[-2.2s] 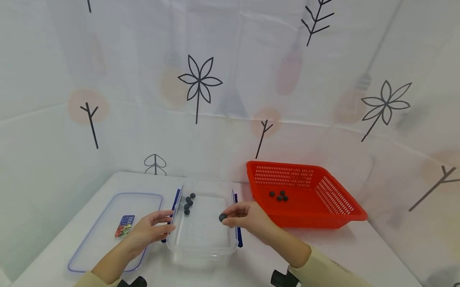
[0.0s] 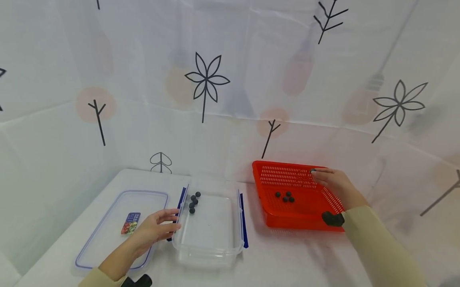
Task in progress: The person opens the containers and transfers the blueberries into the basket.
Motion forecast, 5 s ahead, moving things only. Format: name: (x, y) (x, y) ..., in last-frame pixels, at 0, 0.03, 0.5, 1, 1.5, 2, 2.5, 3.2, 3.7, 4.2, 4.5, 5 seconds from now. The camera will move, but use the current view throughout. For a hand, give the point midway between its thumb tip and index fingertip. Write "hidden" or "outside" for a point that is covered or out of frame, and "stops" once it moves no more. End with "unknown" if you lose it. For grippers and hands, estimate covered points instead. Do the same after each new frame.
dark blueberry: (313, 171) (313, 171) (303, 182) (293, 193) stops

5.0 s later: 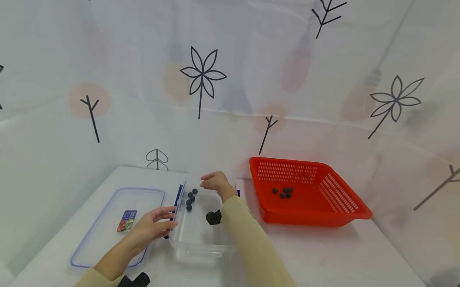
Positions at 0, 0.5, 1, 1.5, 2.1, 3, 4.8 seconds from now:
dark blueberry: (195, 191) (195, 191) (192, 192) (193, 196) (191, 189) (248, 214) (311, 166)
right hand: (207, 183) (203, 191) (201, 195) (199, 197) (195, 191) (253, 216) (319, 168)

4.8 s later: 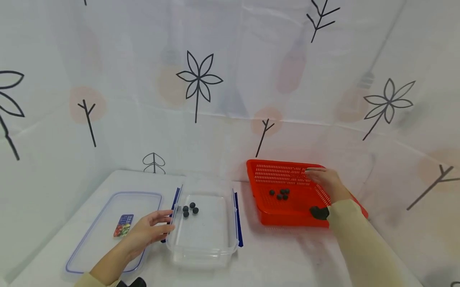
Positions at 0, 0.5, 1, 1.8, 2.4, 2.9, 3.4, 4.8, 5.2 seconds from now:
dark blueberry: (307, 170) (303, 178) (293, 188) stops

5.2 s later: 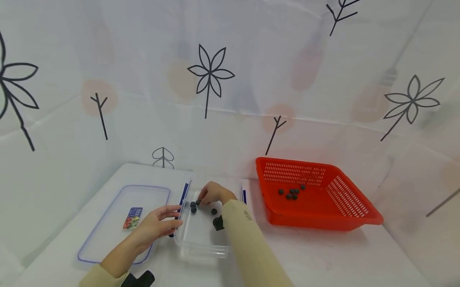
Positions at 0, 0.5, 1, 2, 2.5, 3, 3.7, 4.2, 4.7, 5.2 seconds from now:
dark blueberry: (198, 203) (194, 186) (202, 200) (272, 220) (313, 211) (321, 192) (319, 172) (320, 177) (319, 178) (297, 189)
right hand: (205, 203) (200, 189) (208, 203) (277, 221) (315, 212) (324, 190) (324, 173) stops

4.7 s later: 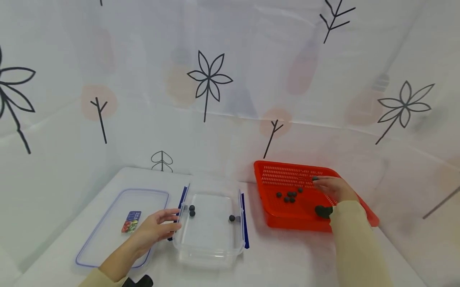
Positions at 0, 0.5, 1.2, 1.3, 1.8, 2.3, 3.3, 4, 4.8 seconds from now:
dark blueberry: (315, 179) (295, 189) stops
right hand: (321, 180) (322, 178) (306, 185) (303, 189) (279, 199) (247, 195) (206, 181) (200, 199) (196, 209)

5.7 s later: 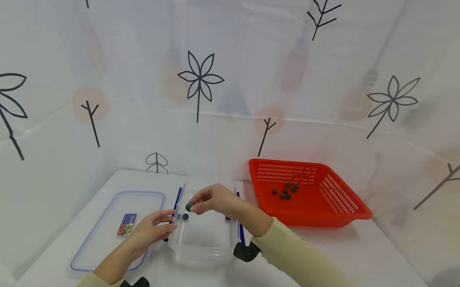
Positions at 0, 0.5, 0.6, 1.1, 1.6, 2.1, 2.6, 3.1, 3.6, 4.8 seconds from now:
dark blueberry: (189, 206) (229, 215) (236, 216) (280, 203) (296, 188) (301, 173) (301, 169) (301, 171) (297, 195) (297, 195)
right hand: (197, 208) (235, 217) (241, 217) (285, 205) (304, 190) (310, 174) (311, 168) (316, 171) (314, 171) (278, 195)

